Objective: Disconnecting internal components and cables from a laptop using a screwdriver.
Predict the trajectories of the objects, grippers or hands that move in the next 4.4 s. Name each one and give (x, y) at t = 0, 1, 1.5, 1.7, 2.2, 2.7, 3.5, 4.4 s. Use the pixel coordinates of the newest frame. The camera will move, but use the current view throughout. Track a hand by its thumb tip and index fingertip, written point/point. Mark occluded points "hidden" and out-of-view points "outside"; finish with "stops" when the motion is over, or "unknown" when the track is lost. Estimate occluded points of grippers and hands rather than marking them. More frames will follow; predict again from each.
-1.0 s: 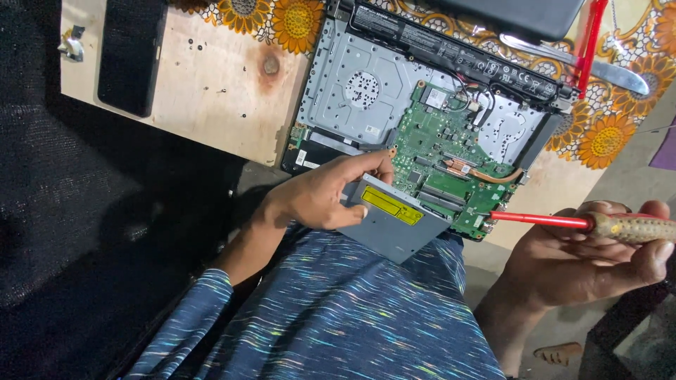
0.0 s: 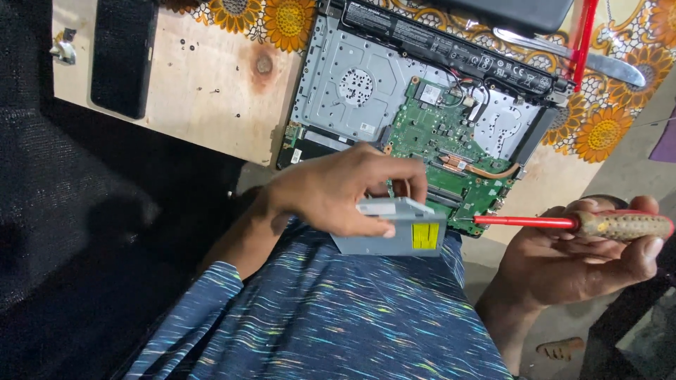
gray optical drive with yellow label: (401, 231) (418, 245) (409, 239) (406, 240) stops
red screwdriver with beige grip: (571, 223) (568, 237) (558, 238) (549, 230) stops
left hand: (393, 233)/(414, 206) (410, 252)/(428, 226) (403, 238)/(424, 220) (401, 240)/(423, 222) (397, 242)/(424, 224) stops
right hand: (650, 243)/(643, 206) (646, 250)/(643, 214) (642, 251)/(640, 212) (635, 244)/(627, 199) (635, 245)/(624, 198) (634, 243)/(623, 198) (639, 247)/(628, 201) (642, 248)/(635, 198)

